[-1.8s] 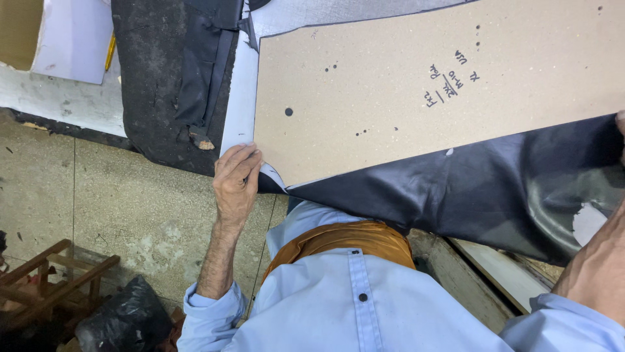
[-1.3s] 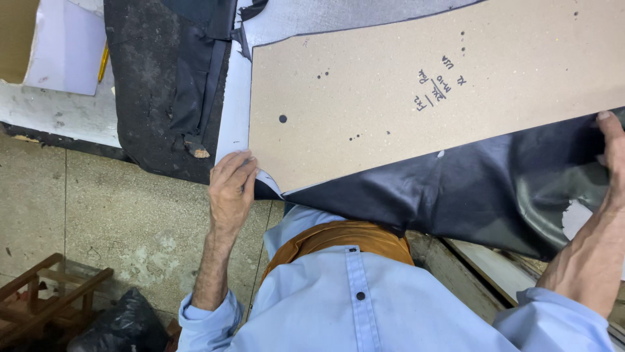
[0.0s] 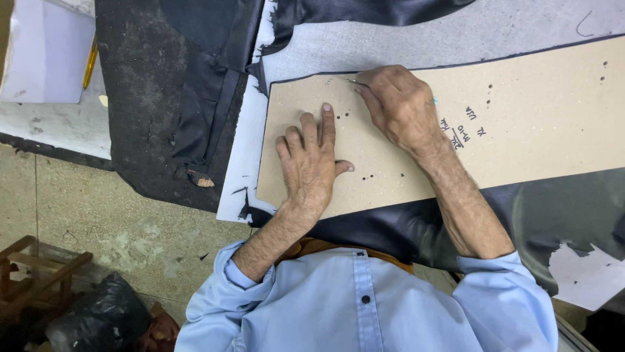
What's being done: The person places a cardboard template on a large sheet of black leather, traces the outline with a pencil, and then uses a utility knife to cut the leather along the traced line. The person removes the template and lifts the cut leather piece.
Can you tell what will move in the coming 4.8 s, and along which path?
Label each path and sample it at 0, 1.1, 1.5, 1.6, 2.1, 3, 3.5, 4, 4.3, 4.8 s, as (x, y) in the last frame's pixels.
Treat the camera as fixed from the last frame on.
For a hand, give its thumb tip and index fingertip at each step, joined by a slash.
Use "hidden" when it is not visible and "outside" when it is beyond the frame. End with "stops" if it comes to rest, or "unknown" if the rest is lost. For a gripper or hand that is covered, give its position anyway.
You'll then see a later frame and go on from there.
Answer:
yellow pen: (90, 66) (90, 66) (90, 66) (90, 66) (90, 66) (96, 46) (278, 274) (367, 303) (393, 293) (420, 287)
teal utility knife: (395, 91) (426, 77) (492, 181) (437, 219) (355, 232) (250, 241) (287, 286) (364, 310) (393, 304) (414, 294)
left hand: (353, 168)/(327, 110) (351, 171)/(330, 113) (355, 163)/(331, 102) (356, 161)/(331, 100) (279, 217)/(267, 198) (93, 64)/(90, 64) (265, 277)/(262, 269) (333, 310)/(334, 303) (326, 254)/(327, 239) (304, 210)/(304, 179)
right hand: (361, 88)/(367, 81) (368, 78)/(357, 72) (477, 168)/(483, 167) (449, 198)/(454, 193) (336, 238)/(334, 231) (235, 230)/(242, 222) (272, 272)/(280, 259) (348, 298)/(350, 292) (381, 285)/(384, 278) (413, 268)/(425, 267)

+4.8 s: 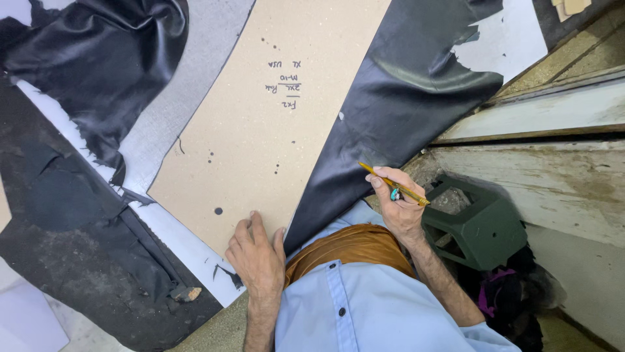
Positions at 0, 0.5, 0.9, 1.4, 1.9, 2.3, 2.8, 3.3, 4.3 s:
yellow pen: (394, 185) (399, 119) (330, 136) (310, 157) (320, 155) (311, 165) (321, 130) (251, 140) (264, 139)
teal utility knife: (395, 195) (404, 128) (340, 141) (317, 163) (330, 161) (319, 172) (331, 133) (260, 146) (275, 146)
left hand: (281, 232)/(253, 214) (292, 220)/(253, 213) (294, 205)/(254, 205) (305, 199)/(262, 186) (309, 199)/(266, 186) (309, 197)/(266, 186) (303, 197)/(259, 184) (282, 188)/(226, 174) (282, 190)/(225, 176)
right hand: (374, 180)/(378, 170) (377, 122)/(380, 116) (317, 146)/(313, 137) (297, 164)/(295, 155) (306, 163)/(303, 156) (298, 171)/(295, 163) (304, 139)/(302, 133) (239, 149)/(235, 141) (252, 147)/(247, 139)

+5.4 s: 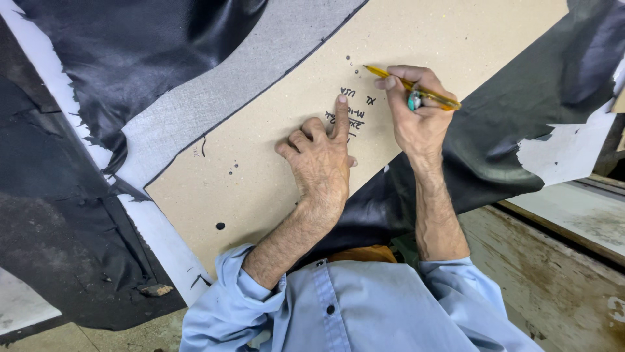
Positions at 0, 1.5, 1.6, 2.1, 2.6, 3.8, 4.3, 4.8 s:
tan cardboard template: (358, 106) (358, 106) (358, 106) (358, 106) (358, 106) (358, 106) (358, 106) (348, 95)
yellow pen: (412, 87) (480, 2) (481, 1) outside (496, 19) outside stops
teal utility knife: (414, 100) (480, 12) (477, 12) (473, 6) (495, 34) (383, 176) (381, 189) (386, 209)
left hand: (352, 165)/(341, 105) (385, 114)/(397, 47) (385, 114)/(397, 48) (386, 114)/(398, 47) (390, 109)/(398, 45) (159, 142)/(90, 129) (280, 179)/(230, 133) (258, 151)/(203, 81)
right hand: (384, 79)/(388, 71) outside outside outside (473, 8)/(475, 2) (369, 176)/(383, 147) (371, 191)/(385, 160) (379, 210)/(388, 181)

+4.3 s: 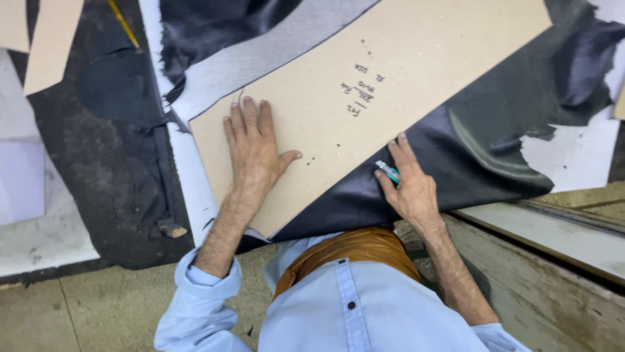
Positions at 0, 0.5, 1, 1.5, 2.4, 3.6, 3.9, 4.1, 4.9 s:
tan cardboard template: (371, 83) (362, 81) (360, 82) (377, 101) outside stops
black leather panel: hidden hidden (295, 73) (295, 73) (336, 120) (298, 92) (279, 105) (275, 115) (279, 167)
teal utility knife: (389, 172) (393, 196) (395, 195) (397, 195) (401, 199) (402, 201) (429, 153) (459, 67) (485, 168)
left hand: (298, 156)/(262, 105) (283, 127)/(249, 62) (285, 121)/(252, 76) (286, 130)/(274, 109) (260, 117)/(233, 89) (128, 147)/(121, 142) (104, 165)/(101, 166) (89, 171)/(86, 165) (71, 186)/(64, 189)
right hand: (380, 174)/(394, 144) (387, 196)/(397, 168) (389, 195)/(397, 167) (389, 195)/(398, 167) (390, 190)/(401, 168) (390, 192)/(400, 169) (419, 143)/(436, 120) (440, 69)/(471, 51) (464, 160)/(479, 157)

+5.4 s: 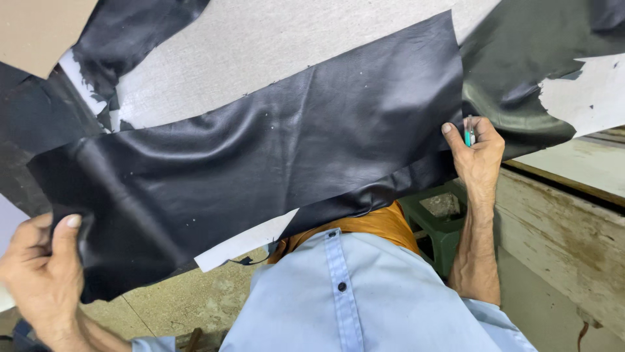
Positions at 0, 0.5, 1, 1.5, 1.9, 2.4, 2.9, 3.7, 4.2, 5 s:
black leather panel: (269, 156) (300, 146) (298, 143) (287, 149) (278, 147) (331, 133) (285, 154) (315, 140) (333, 127) outside
teal utility knife: (469, 135) (409, 144) (336, 113) (459, 89) (479, 95) (431, 124) (368, 162) (482, 118) (489, 101) outside
left hand: (74, 224)/(67, 222) (202, 188)/(194, 183) (199, 199)/(188, 195) (144, 223)/(138, 222) (68, 230)/(59, 212) (147, 208)/(129, 193) (178, 209)/(172, 206) (143, 175)/(134, 170) (136, 124)/(111, 119) outside
right hand: (448, 125)/(461, 129) (394, 135)/(414, 105) (315, 130)/(348, 68) (434, 84)/(483, 46) (460, 100)/(475, 92) (508, 106)/(519, 95) (349, 158)/(352, 133) (452, 110)/(455, 101) (461, 100)/(494, 85) unknown

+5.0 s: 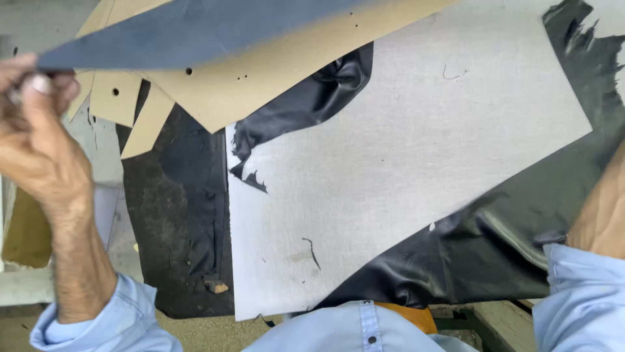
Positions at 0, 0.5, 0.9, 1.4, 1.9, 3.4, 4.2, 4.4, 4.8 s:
tan cardboard template: (293, 57) (293, 57) (259, 108) (275, 115) (283, 36) (263, 53) stops
black leather panel: (254, 20) (314, 30) (310, 25) (287, 31) (367, 71) (357, 79) (355, 81) (352, 77) (351, 98)
teal utility knife: (472, 121) (429, 24) outside (418, 77) (457, 92) (458, 94) (460, 95) (461, 101) (382, 139)
left hand: (42, 87)/(42, 67) (191, 129)/(192, 122) (191, 102)/(175, 102) (201, 114)/(189, 93) (233, 187)/(228, 174) (238, 78)/(239, 71) (234, 89)/(240, 74) (245, 103)/(246, 83) (274, 155)/(276, 145)

